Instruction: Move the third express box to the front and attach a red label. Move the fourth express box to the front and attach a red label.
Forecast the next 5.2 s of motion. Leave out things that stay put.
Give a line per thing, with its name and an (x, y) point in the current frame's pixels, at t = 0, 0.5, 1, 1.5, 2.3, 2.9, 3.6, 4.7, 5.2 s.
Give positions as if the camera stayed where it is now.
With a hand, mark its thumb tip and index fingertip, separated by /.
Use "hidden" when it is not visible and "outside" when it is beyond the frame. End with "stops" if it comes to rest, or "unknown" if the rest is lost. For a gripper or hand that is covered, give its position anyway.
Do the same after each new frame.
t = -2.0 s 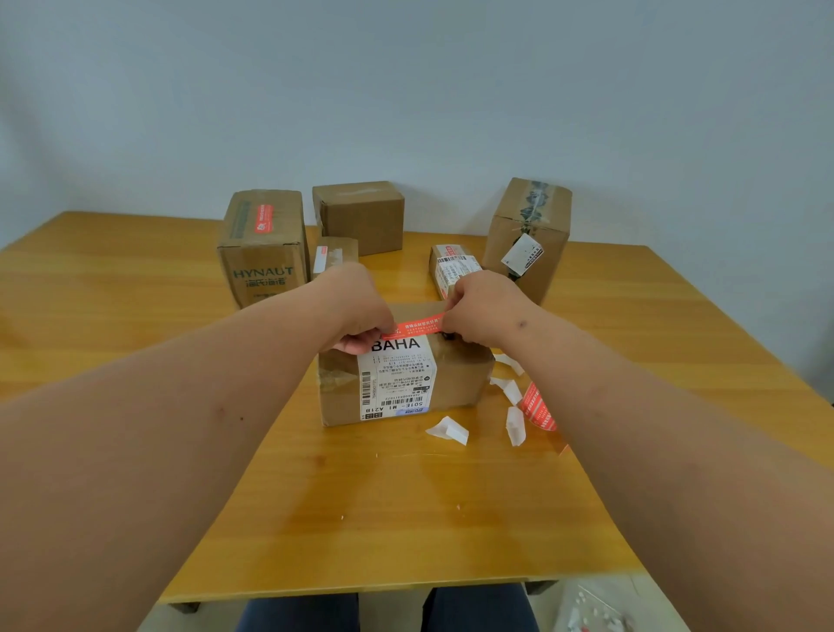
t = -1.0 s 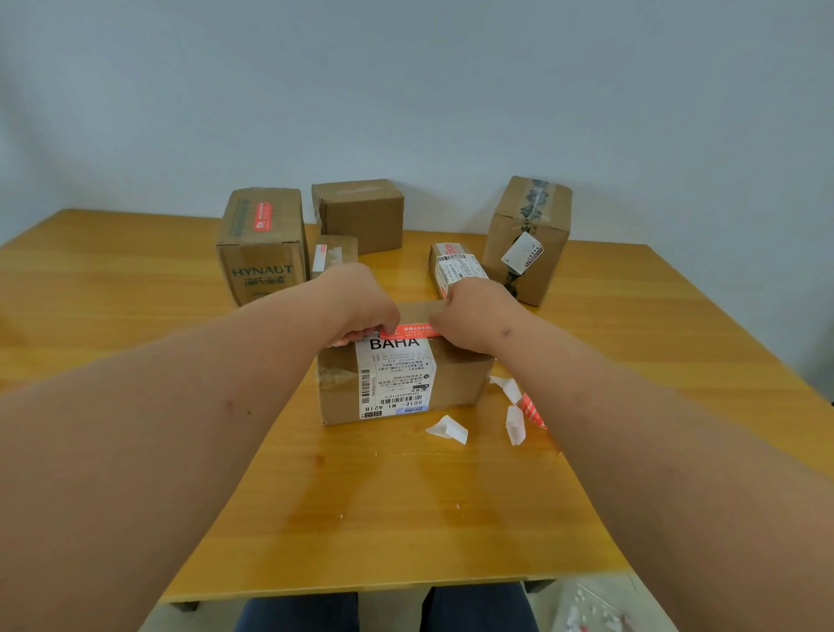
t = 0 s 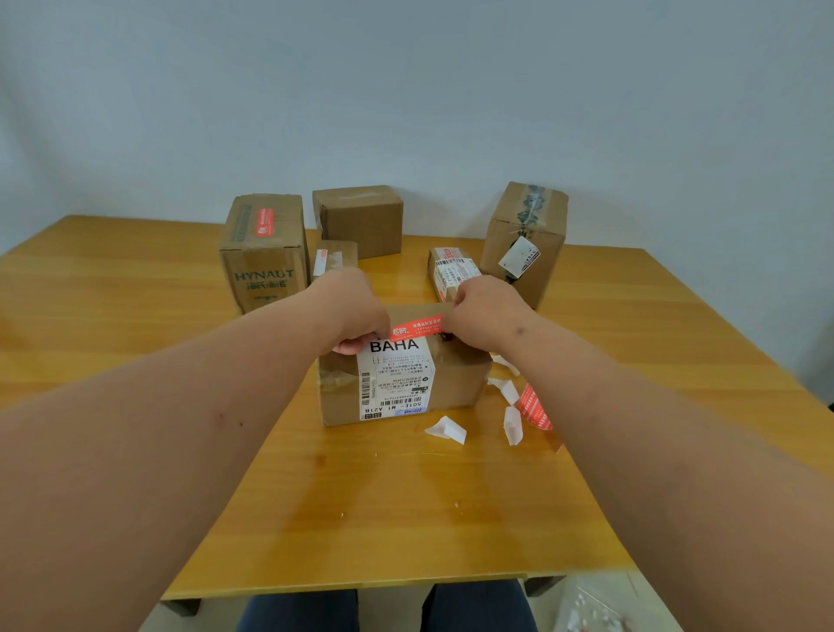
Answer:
BAHA cardboard box: (405, 366) (405, 366) (405, 366) (405, 366) (402, 363) (260, 370) (192, 288) stops
red label sticker: (414, 327) (416, 318) (411, 333) (408, 329) (417, 328) (187, 265) stops
long narrow brown box with barcode labels: (335, 258) (335, 258) (335, 258) (335, 258) (335, 258) (335, 258) (327, 264) (372, 381) (372, 381)
left hand: (387, 336)/(378, 327) (388, 287)/(392, 321) (390, 323)/(379, 330) (377, 320)/(357, 318) (407, 331)/(367, 310) (218, 359)/(224, 308) (238, 294)/(252, 239) (350, 385)/(356, 308) (460, 351)/(471, 299)
right hand: (445, 313)/(453, 312) (449, 306)/(450, 315) (434, 316)/(440, 318) (438, 314)/(458, 298) (420, 337)/(452, 304) (237, 402)/(273, 309) (301, 306)/(350, 273) (457, 339)/(439, 325) (552, 391)/(536, 350)

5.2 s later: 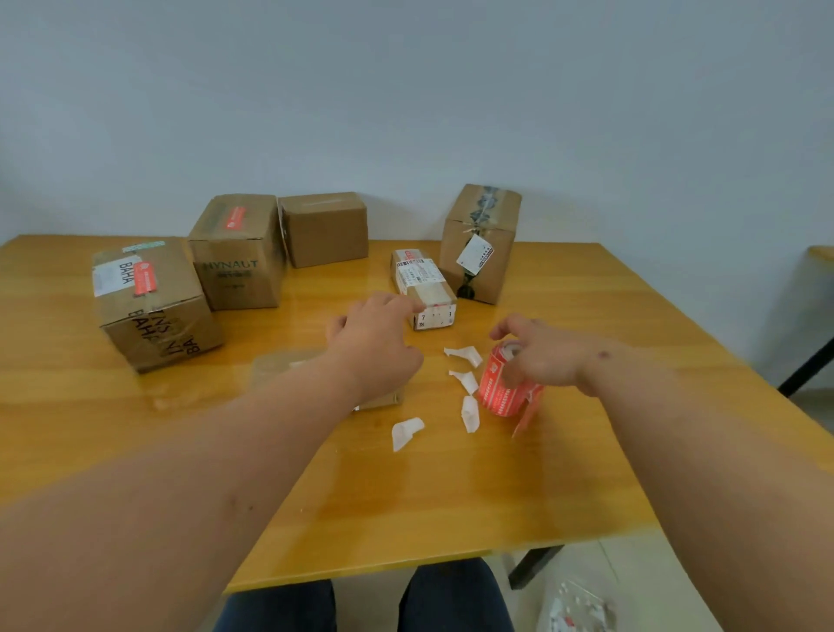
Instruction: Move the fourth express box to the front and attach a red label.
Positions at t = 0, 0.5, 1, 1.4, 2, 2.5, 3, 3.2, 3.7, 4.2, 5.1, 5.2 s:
roll of red labels: (508, 382) (491, 389) (487, 395) (487, 393) (485, 391) (485, 391) (487, 383) (486, 387) (486, 386) (487, 388) stops
red label sticker: hidden hidden hidden hidden hidden hidden (460, 383) (458, 385) (459, 375) (460, 364) stops
left hand: (413, 345)/(424, 295) (485, 379)/(473, 341) (473, 376)/(470, 387) (478, 362)/(472, 381) (473, 355)/(470, 381) (473, 353)/(465, 376) (486, 345)/(481, 357) (481, 347)/(467, 366) (474, 337)/(467, 360) (477, 346)/(464, 365) stops
right hand: (503, 377)/(489, 340) (476, 337)/(485, 333) (479, 377)/(475, 377) (475, 375)/(484, 377) (477, 373)/(488, 375) (473, 372)/(493, 370) (471, 367)/(489, 362) (469, 369)/(484, 363) (465, 371)/(478, 354) (467, 363)/(476, 363) (466, 367)/(473, 368) (464, 365)/(470, 366)

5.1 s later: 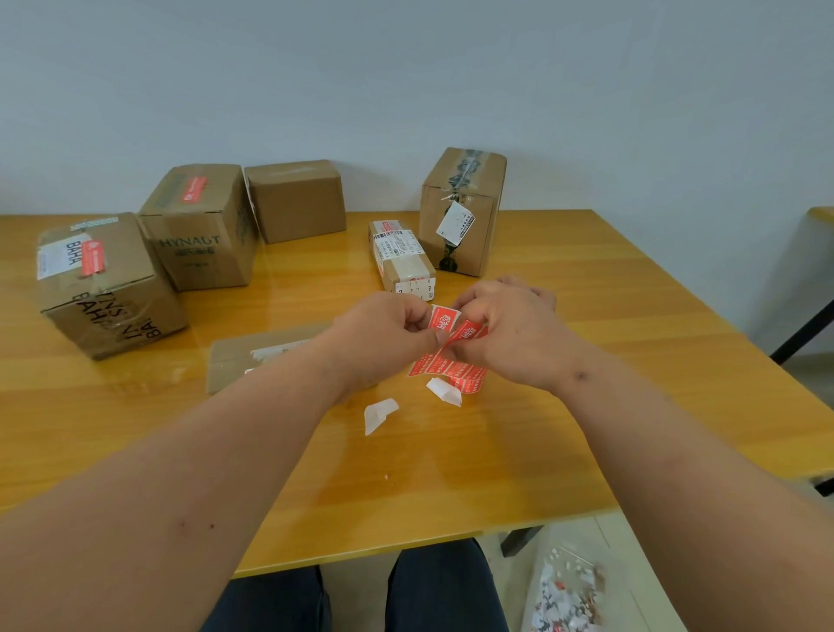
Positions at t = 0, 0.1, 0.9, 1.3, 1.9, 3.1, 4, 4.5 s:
red label sticker: (434, 337) (433, 339) (435, 331) (437, 333) (434, 333) (407, 313) (322, 339) (303, 337)
left hand: (453, 330)/(444, 345) (449, 328)/(438, 345) (445, 335)/(443, 346) (445, 332)/(441, 345) (439, 341)/(438, 344) (416, 321)/(414, 327) (346, 298)/(346, 310) (334, 302)/(323, 302)
right hand: (439, 344)/(447, 345) (437, 343)/(444, 343) (432, 351)/(447, 340) (438, 351)/(446, 348) (429, 354)/(432, 350) (413, 275)/(423, 290) (349, 309)/(344, 317) (337, 307)/(324, 313)

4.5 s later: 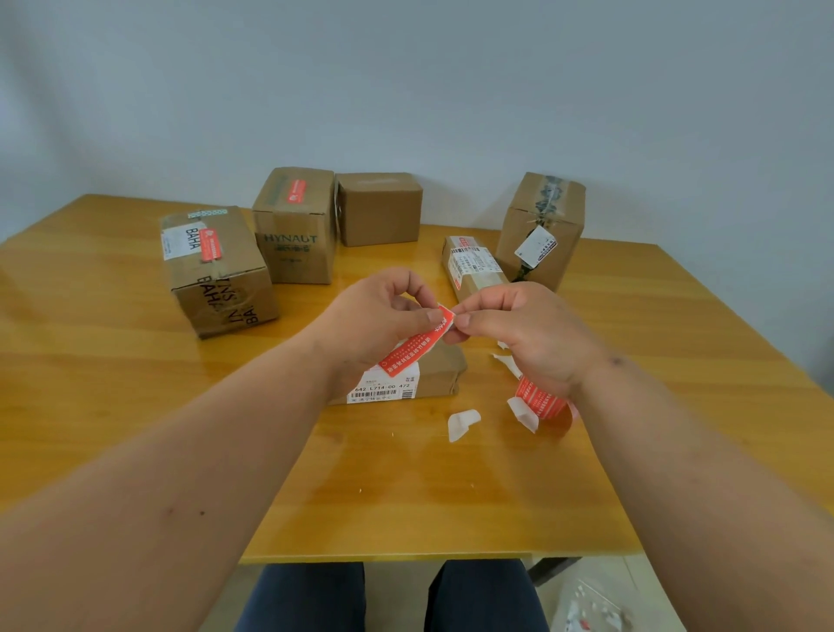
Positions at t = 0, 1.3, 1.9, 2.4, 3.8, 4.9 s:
red label sticker: (417, 341) (423, 310) (439, 299) (457, 301) (392, 324) (389, 348)
white backing paper strip: hidden (460, 337) (478, 350) (504, 413) stops
left hand: (452, 312)/(438, 311) (408, 304)/(412, 306) (418, 301)/(424, 300) (432, 319)/(442, 306) (373, 331)/(372, 327) (374, 341)/(368, 336)
right hand: (453, 317)/(439, 322) (480, 339)/(493, 355) (484, 323)/(494, 344) (475, 321)/(452, 334) (410, 300)/(408, 311) (416, 334)/(415, 322)

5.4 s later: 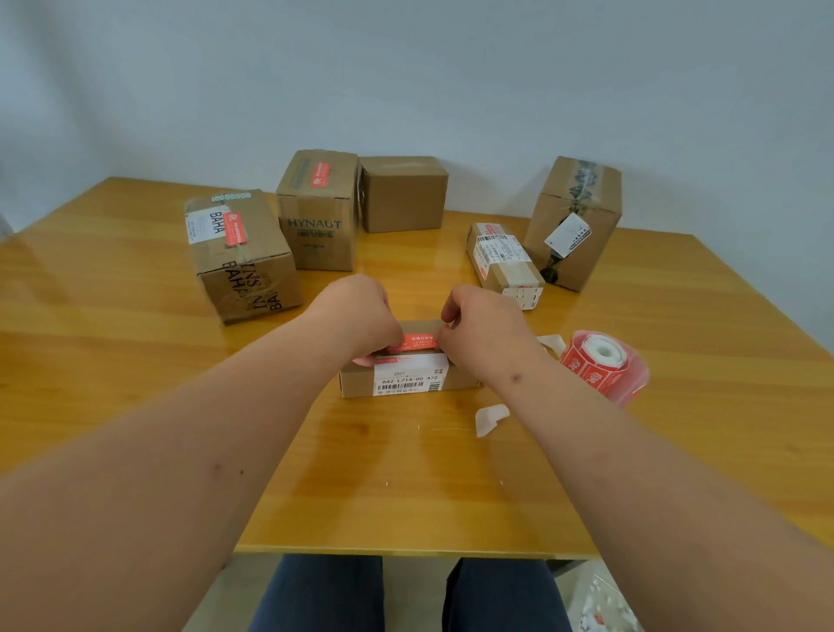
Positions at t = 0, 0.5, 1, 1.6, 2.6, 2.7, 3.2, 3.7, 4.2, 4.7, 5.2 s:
long narrow brown box with barcode labels: (410, 362) (410, 362) (410, 362) (410, 362) (413, 363) (414, 363) (411, 341) (425, 356) stops
roll of red labels: (601, 364) (601, 364) (601, 364) (601, 364) (601, 364) (601, 364) (601, 364) (601, 364) (601, 364) (644, 394) (647, 394)
left hand: (402, 336)/(391, 333) (394, 335)/(388, 332) (382, 332)/(380, 332) (387, 323)/(383, 321) (392, 392)/(385, 324) (380, 381)/(387, 323) (363, 291)/(345, 341) (379, 286)/(356, 291) (515, 321)/(516, 304) (607, 394)/(612, 386) (598, 390)/(606, 408)
right hand: (444, 324)/(442, 317) (445, 324)/(442, 313) (450, 317)/(457, 306) (460, 309)/(463, 326) (434, 395)/(454, 319) (440, 391)/(454, 315) (441, 311)/(466, 304) (478, 284)/(475, 297) (673, 364)/(644, 361) (633, 396)/(626, 380) (598, 399)/(608, 393)

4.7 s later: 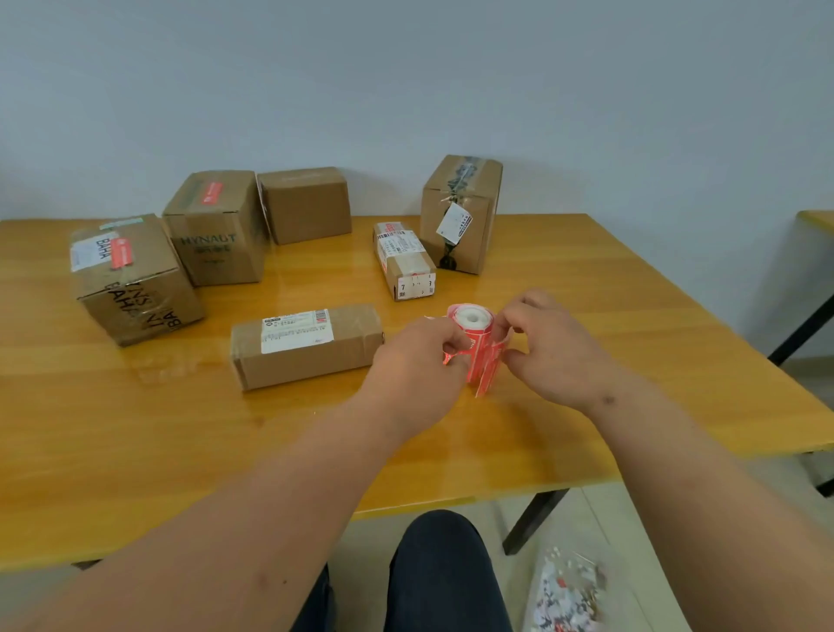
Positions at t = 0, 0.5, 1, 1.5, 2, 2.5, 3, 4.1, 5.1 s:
roll of red labels: (472, 341) (467, 342) (458, 348) (453, 358) (453, 359) (456, 358) (455, 360) (460, 363) (462, 359)
red label sticker: hidden hidden hidden hidden (430, 382) (431, 354) (430, 361) (432, 344) (439, 326)
left hand: (468, 353)/(473, 346) (462, 351)/(464, 364) (450, 349)/(450, 364) (440, 346)/(439, 364) (444, 343)/(444, 363) (445, 337)/(440, 353) (442, 337)/(443, 352) (444, 327)/(440, 344) (445, 323)/(442, 332)
right hand: (500, 353)/(491, 340) (465, 360)/(470, 352) (451, 366)/(458, 358) (449, 360)/(455, 359) (442, 361)/(446, 349) (437, 359)/(451, 348) (438, 362)/(459, 356) (431, 359)/(445, 349) (429, 349)/(445, 338)

